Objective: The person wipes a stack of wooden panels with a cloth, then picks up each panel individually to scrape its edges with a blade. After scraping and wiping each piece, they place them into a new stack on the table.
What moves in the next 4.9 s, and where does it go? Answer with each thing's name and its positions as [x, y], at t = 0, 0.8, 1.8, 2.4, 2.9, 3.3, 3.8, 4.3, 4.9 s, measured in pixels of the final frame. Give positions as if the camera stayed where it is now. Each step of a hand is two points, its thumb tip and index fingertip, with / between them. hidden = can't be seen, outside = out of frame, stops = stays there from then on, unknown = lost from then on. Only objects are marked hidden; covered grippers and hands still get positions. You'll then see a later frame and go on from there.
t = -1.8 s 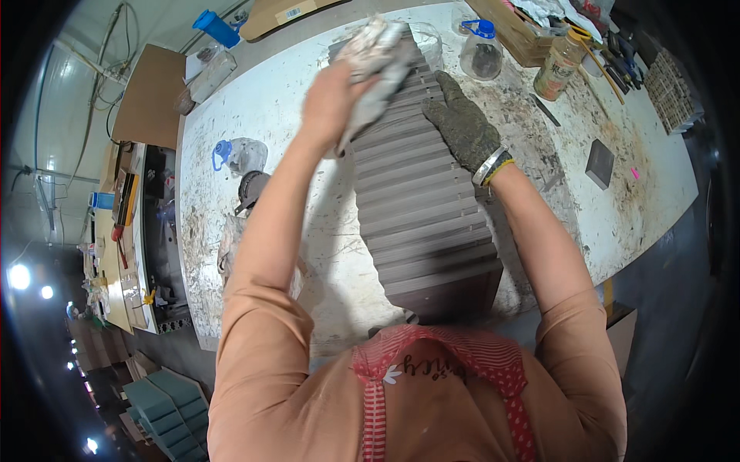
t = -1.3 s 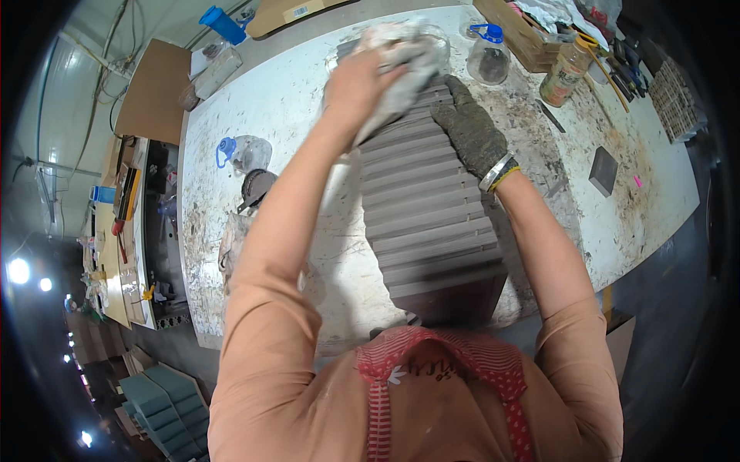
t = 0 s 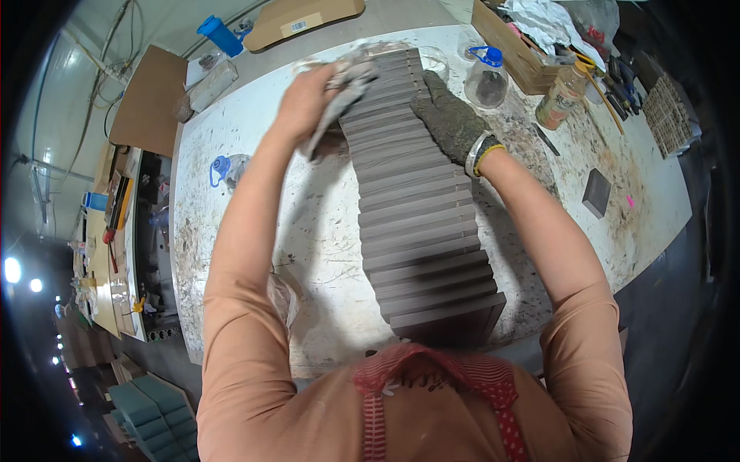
dirty white cloth: [345, 88] [382, 73] [394, 60] [362, 60] [331, 95] [363, 83] [378, 81] [368, 81] [368, 81]
left hand: [349, 83]/[348, 70] [371, 77]/[372, 62] [382, 63]/[374, 51] [358, 60]/[345, 50] [325, 91]/[331, 75] [355, 83]/[355, 66] [377, 66]/[355, 42] [359, 158]/[352, 141] [346, 86]/[342, 71]
right hand: [418, 110]/[417, 88] [404, 95]/[417, 62] [401, 100]/[413, 65] unknown

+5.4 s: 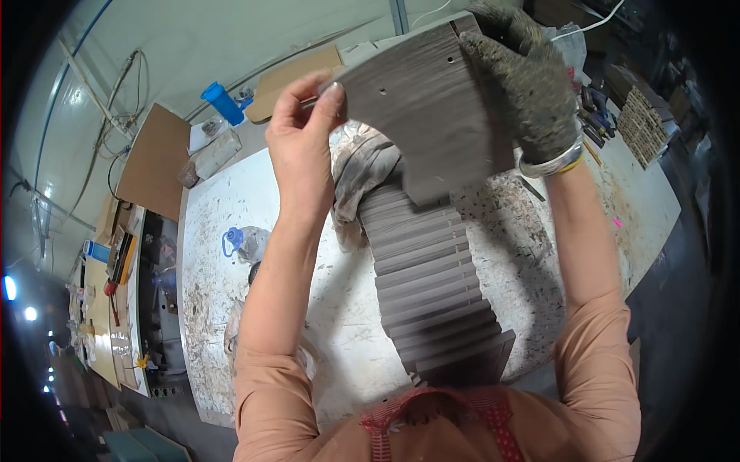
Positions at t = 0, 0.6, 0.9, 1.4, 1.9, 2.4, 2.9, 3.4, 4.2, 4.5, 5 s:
gray wooden panel with curved cutout: [425, 106] [548, 250] [560, 311] [569, 330] [542, 289] [539, 289] [525, 299] [534, 304] [545, 292] [547, 290] [555, 298]
dark metal scraping blade: hidden hidden hidden hidden hidden hidden hidden hidden [581, 320] [571, 328] [556, 295]
left hand: [334, 85]/[321, 68] [410, 187]/[447, 203] [461, 262]/[492, 282] [517, 325]/[520, 321] [508, 315]/[510, 310] [500, 319]/[503, 316] [494, 322]/[496, 336] [501, 326]/[498, 336] [513, 313]/[513, 329] [513, 299]/[516, 316] [520, 298]/[509, 302]
right hand: [463, 50]/[464, 19] [547, 134]/[538, 102] [549, 215]/[544, 184] [557, 270]/[544, 244] [618, 228]/[614, 226] [613, 211]/[607, 211] [595, 134]/[594, 135] [577, 123]/[574, 118] [582, 327]/[580, 326] [570, 338]/[564, 341] [565, 301]/[556, 289]

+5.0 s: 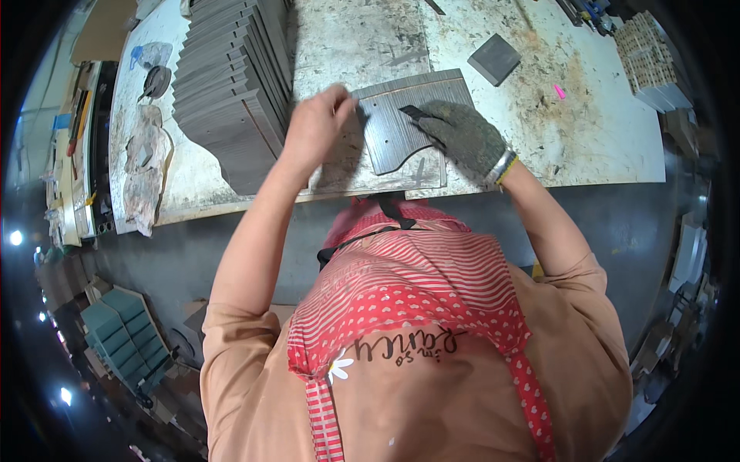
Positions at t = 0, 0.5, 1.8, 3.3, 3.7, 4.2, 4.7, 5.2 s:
dark metal scraping blade: [416, 114] hidden [367, 151] [362, 132] [365, 157] [354, 118] [361, 146] hidden
right hand: [427, 126]/[420, 108] [374, 107]/[357, 101] [395, 147]/[364, 142] [389, 129]/[361, 124] [395, 150]/[363, 144] [385, 121]/[355, 118] [386, 138]/[356, 133] [392, 167]/[362, 163]

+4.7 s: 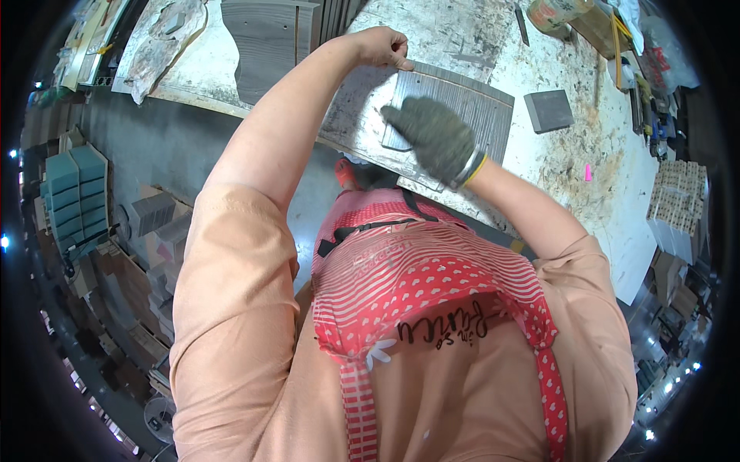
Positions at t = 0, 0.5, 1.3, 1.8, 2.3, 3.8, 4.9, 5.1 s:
dark metal scraping blade: [385, 113] hidden hidden hidden hidden [390, 144] [389, 91] [377, 142]
right hand: [412, 119]/[388, 98] [402, 148]/[377, 129] [416, 119]/[390, 99] [409, 141]/[384, 115] [408, 116]/[388, 99] [403, 153]/[396, 143] [414, 100]/[400, 88] [406, 140]/[387, 125]

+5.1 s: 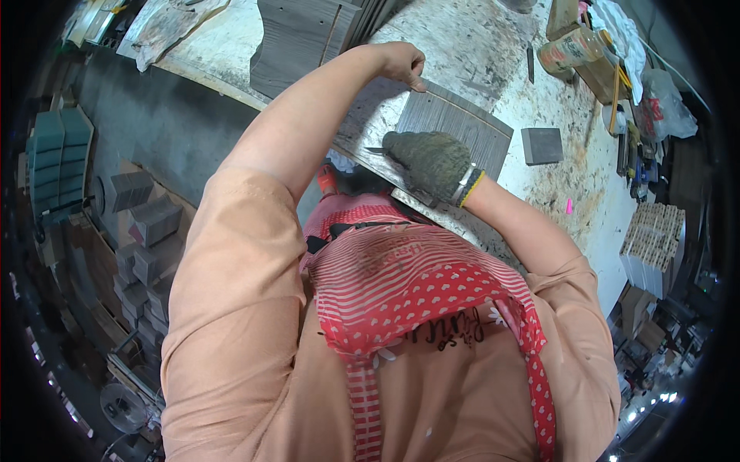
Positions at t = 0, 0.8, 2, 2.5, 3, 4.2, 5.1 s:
dark metal scraping blade: [379, 151] [377, 159] [399, 113] [396, 151] [403, 114] [379, 137] [365, 159]
right hand: [408, 154]/[391, 137] [404, 163]/[398, 149] [407, 131]/[416, 123] [406, 160]/[406, 147] [418, 122]/[418, 114] [403, 143]/[390, 129] [389, 160]/[380, 149]

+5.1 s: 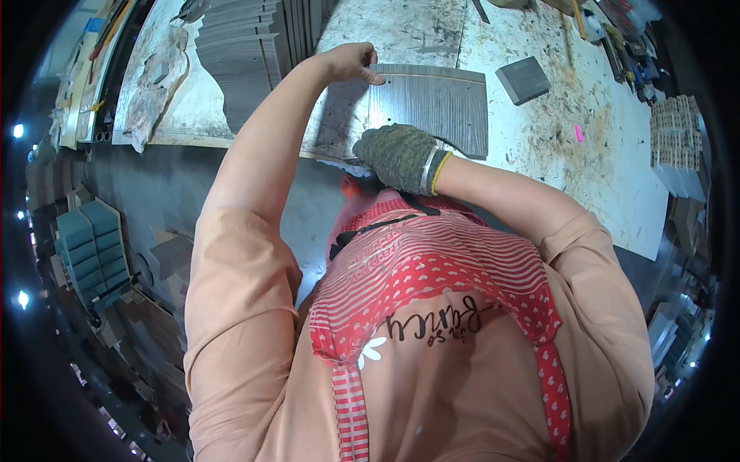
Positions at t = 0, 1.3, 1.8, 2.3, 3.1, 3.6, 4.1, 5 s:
dark metal scraping blade: [355, 159] [391, 103] [392, 113] [375, 102] [368, 124] [371, 123] [375, 142] [366, 139]
left hand: [382, 84]/[368, 64] [362, 135]/[352, 143] [364, 142]/[361, 146] [372, 155]/[355, 145] [375, 147]/[339, 108] [378, 146]/[346, 101] [360, 146]/[352, 104] [388, 86]/[371, 57]
right hand: [376, 152]/[366, 145] [400, 113]/[408, 111] [398, 126]/[408, 114] [393, 106]/[388, 93] [393, 139]/[385, 126] [386, 140]/[386, 130] [396, 141]/[381, 137] [394, 147]/[384, 137]

